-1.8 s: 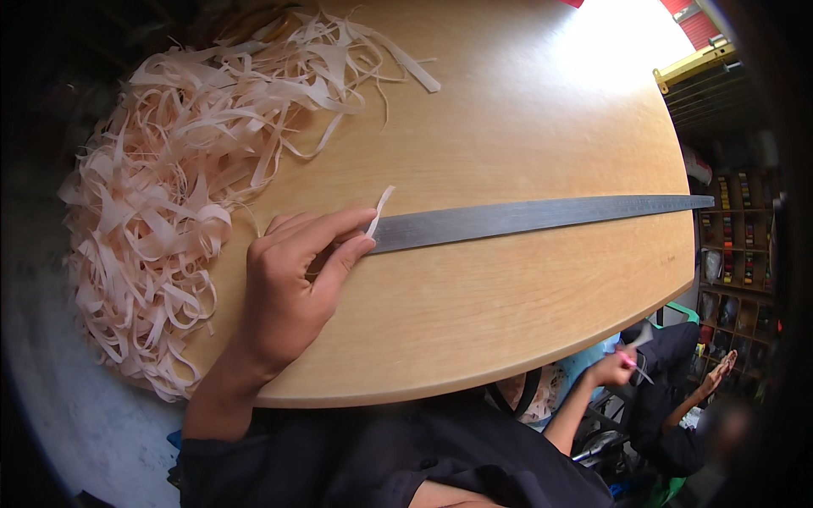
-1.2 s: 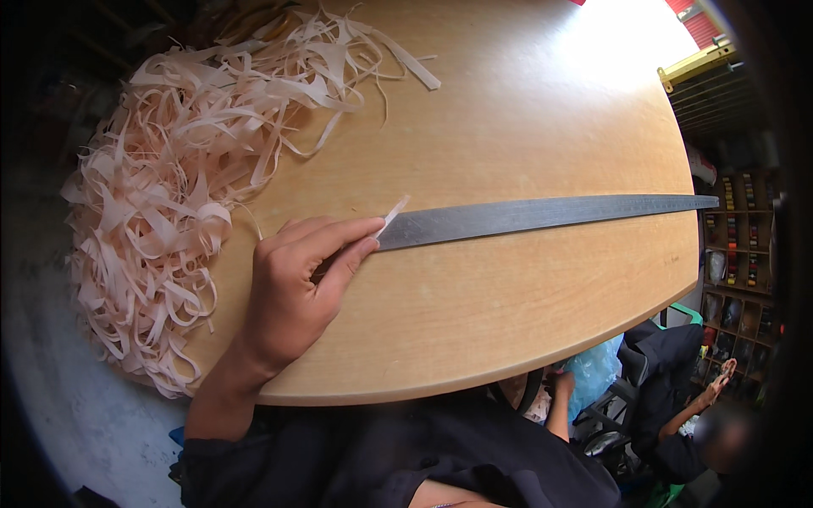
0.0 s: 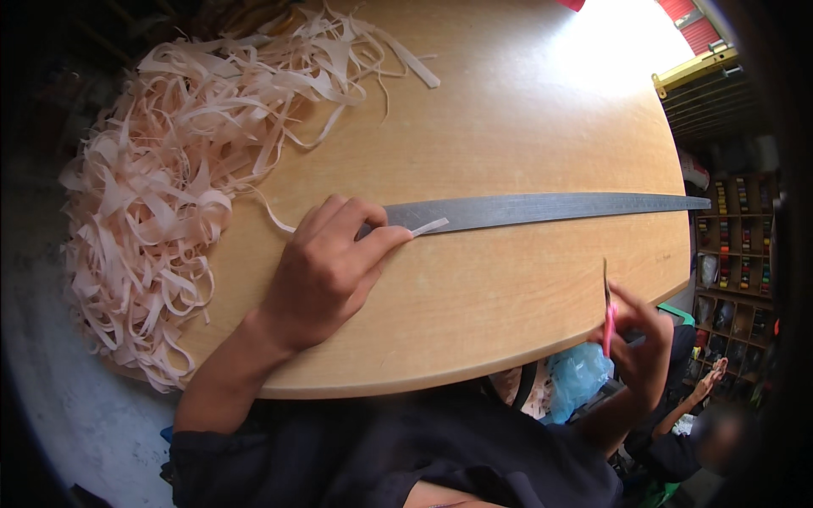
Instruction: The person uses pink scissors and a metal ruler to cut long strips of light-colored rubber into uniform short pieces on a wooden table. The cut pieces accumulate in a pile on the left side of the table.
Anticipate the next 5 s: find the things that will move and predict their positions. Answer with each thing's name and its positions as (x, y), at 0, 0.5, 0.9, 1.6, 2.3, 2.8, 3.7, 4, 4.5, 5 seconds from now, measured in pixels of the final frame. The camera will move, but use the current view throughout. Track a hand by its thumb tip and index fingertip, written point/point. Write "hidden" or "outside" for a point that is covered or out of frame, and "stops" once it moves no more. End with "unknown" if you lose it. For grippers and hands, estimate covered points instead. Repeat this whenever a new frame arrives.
pink-handled scissors: (607, 315) (441, 174) (436, 190) (489, 152) (497, 148) (485, 159) (463, 182) stops
long pale rubber strip: (417, 231) (416, 229) (405, 228) (417, 216) (375, 237) (378, 230) (360, 221) (338, 229) (329, 234) (328, 226)
left hand: (377, 255)/(400, 234) (387, 249)/(400, 232) (367, 252)/(388, 228) (402, 280)/(420, 219) (411, 292)/(433, 231) (415, 284)/(436, 228) (337, 245)/(341, 227) (316, 247)/(314, 233) (309, 238)/(301, 234) (307, 234)/(301, 229)
right hand: (594, 331)/(604, 305) (465, 209)/(469, 182) (458, 215)/(456, 194) (477, 183)/(490, 163) (484, 175)/(497, 159) (483, 186)/(491, 169) (471, 212)/(479, 190) stops

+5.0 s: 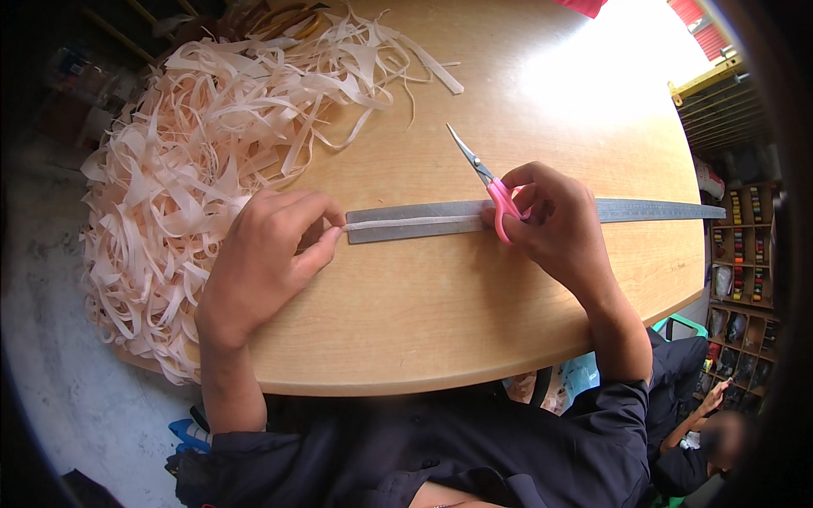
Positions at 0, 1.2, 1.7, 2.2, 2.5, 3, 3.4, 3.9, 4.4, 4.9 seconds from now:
pink-handled scissors: (490, 185) (459, 307) (455, 297) (454, 292) (456, 282) (511, 186) (522, 176) (535, 161) (568, 132) (555, 128)
long pale rubber strip: (353, 226) (409, 240) (405, 230) (393, 224) (389, 220) hidden hidden hidden hidden hidden
short pale rubber piece: hidden hidden hidden (449, 202) (449, 202) (449, 202) (422, 192) (458, 177) stops
left hand: (333, 233)/(326, 228) (385, 247)/(381, 238) (384, 241)/(381, 232) (379, 236)/(378, 224) (378, 233)/(378, 223) (355, 208)/(361, 190) (359, 215)/(366, 203) (358, 221)/(381, 194) (365, 232)/(384, 203) (368, 233)/(385, 206)
right hand: (495, 217)/(503, 192) (450, 338)/(452, 344) (444, 336)/(447, 333) (441, 339)/(449, 323) (443, 325)/(452, 314) (485, 217)/(477, 200) (491, 207)/(495, 179) (513, 171)/(532, 146) (574, 143)/(573, 142) (603, 159)/(577, 158)

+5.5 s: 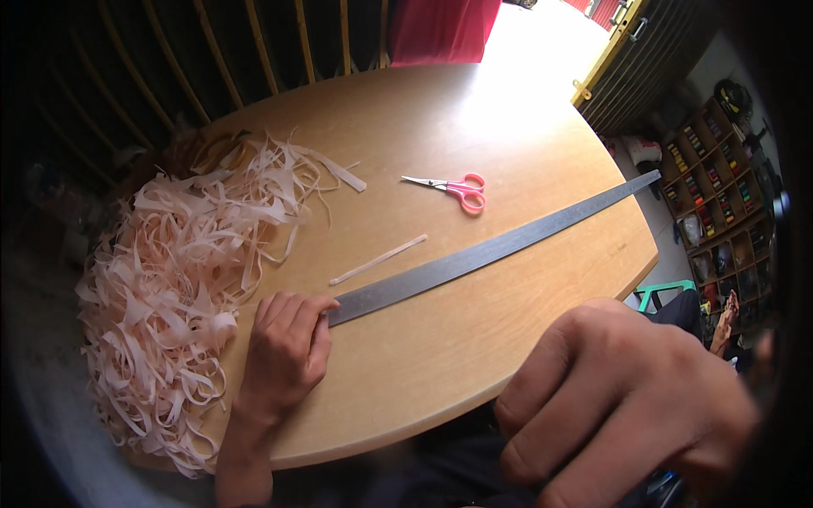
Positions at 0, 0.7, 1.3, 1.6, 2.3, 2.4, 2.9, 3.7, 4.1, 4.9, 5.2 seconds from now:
long pale rubber strip: hidden hidden hidden hidden (311, 285) (310, 283) (312, 295) (315, 299) (319, 293) (346, 307) (351, 291)
short pale rubber piece: (379, 259) (359, 266) (351, 271) (360, 258) (440, 224) (442, 147) (580, 184) hidden hidden hidden hidden
left hand: (319, 322)/(329, 308) (306, 308)/(316, 286) (311, 325)/(320, 303) (307, 322)/(314, 301) (304, 303)/(305, 292) (305, 307)/(305, 293) (312, 307)/(309, 284) (311, 304)/(311, 291) (309, 297)/(317, 284) (334, 320)/(337, 306) (323, 308)/(322, 298)
right hand: outside/(478, 482) (388, 240)/(382, 229) (378, 258)/(359, 227) (391, 252)/(378, 238) (422, 189)/(425, 190) (447, 155)/(451, 152) (628, 188)/(626, 168) (541, 384)/(550, 391) (605, 357)/(608, 360) (342, 318)/(354, 302) (376, 280)/(388, 272)

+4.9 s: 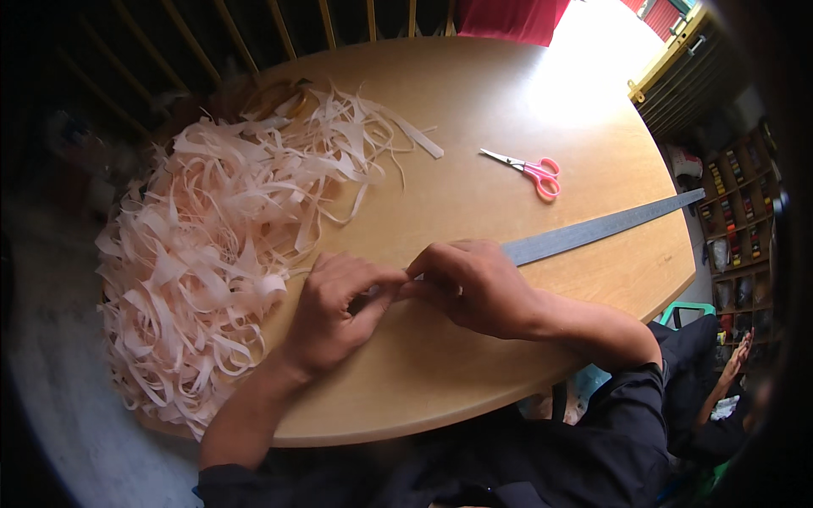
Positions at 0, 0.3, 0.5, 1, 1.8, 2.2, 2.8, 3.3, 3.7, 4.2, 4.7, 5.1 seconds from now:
long pale rubber strip: (409, 279) (419, 264) (409, 234) (401, 276) (454, 267) (455, 276) (454, 275) (436, 280) (408, 289) (409, 286) (412, 281) (415, 279)
left hand: (393, 292)/(399, 277) (385, 279)/(387, 268) (341, 252)/(344, 244) (310, 284)/(320, 279) (407, 330)/(431, 269) (413, 337)/(435, 283) (405, 336)/(435, 281) (386, 316)/(399, 292) (345, 309)/(342, 302) (345, 306)/(340, 300) (348, 302)/(340, 299) (345, 295)/(340, 290)
right hand: (405, 292)/(419, 275) (446, 255)/(459, 248) (470, 224)/(481, 229) (470, 266)/(486, 270) (493, 210)/(506, 213) (477, 244)/(485, 239) (482, 253)/(487, 242) (478, 262)/(484, 248) (480, 261)/(489, 249) (479, 261)/(489, 249) (486, 251)/(495, 241) (549, 173)/(554, 170)

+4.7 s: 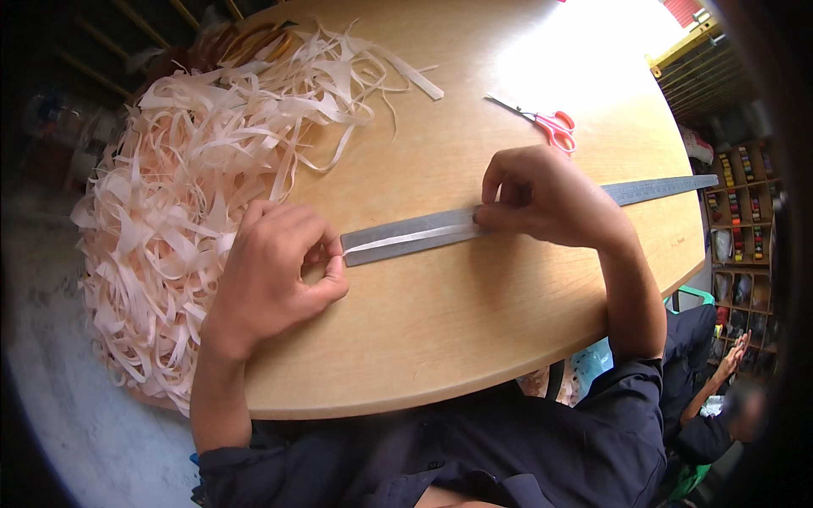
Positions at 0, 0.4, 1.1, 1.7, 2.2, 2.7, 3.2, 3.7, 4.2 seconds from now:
pink-handled scissors: (537, 121) (539, 120) (407, 267) (403, 296) (402, 299) (492, 130) (516, 129) (522, 134) (522, 134)
long pale rubber strip: (404, 237) (406, 236) (390, 227) (406, 232) (407, 219) hidden hidden hidden hidden
short pale rubber piece: hidden hidden hidden hidden hidden (416, 223) (416, 223) (409, 215) (720, 318)
left hand: (331, 261)/(321, 257) (327, 253)/(320, 248) (315, 227)/(313, 224) (336, 234)/(330, 233) (338, 238)/(335, 233) (319, 227)/(316, 217) (339, 228)/(343, 210) (343, 222)/(343, 201) (347, 236)/(357, 214)
right hand: (489, 208)/(500, 197) (563, 128)/(568, 126) (432, 320)/(433, 325) (418, 328)/(413, 353) (417, 337)/(416, 356) (507, 168)/(518, 167) (532, 142)/(543, 144) (465, 200)/(457, 192) (698, 324)/(692, 317)

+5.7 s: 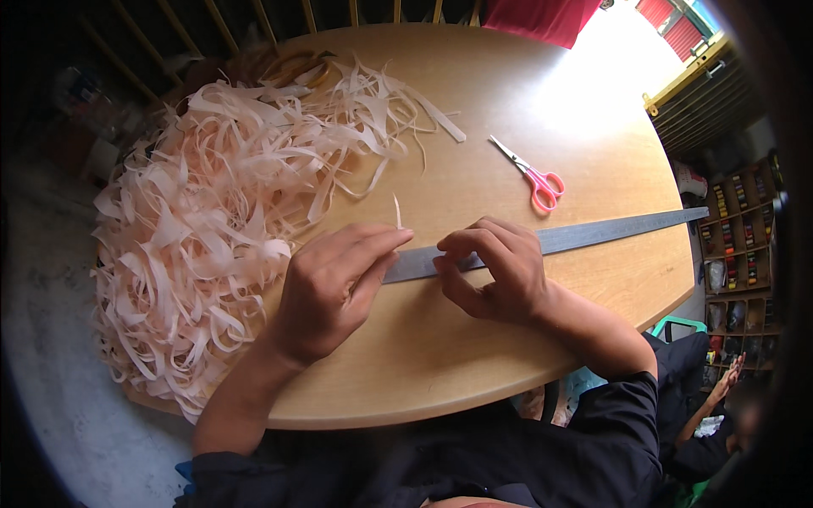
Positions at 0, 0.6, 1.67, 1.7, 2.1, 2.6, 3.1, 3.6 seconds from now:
long pale rubber strip: (398, 213) (425, 212) hidden hidden hidden hidden hidden hidden
long pale rubber strip: hidden hidden hidden hidden (355, 195) (349, 191) (412, 154) (540, 52)
left hand: (389, 263)/(406, 231) (408, 298)/(440, 230) (324, 215)/(327, 188) (325, 211)/(326, 185) (317, 202)/(316, 186) (339, 223)/(339, 186) (336, 224)/(302, 165) (325, 217)/(287, 174)
right hand: (442, 255)/(447, 244) (436, 263)/(439, 259) (566, 391)/(567, 397) (567, 392)/(567, 397) (671, 292)/(677, 286) (380, 229)/(369, 206) (465, 176)/(450, 170) (642, 69)/(637, 53)

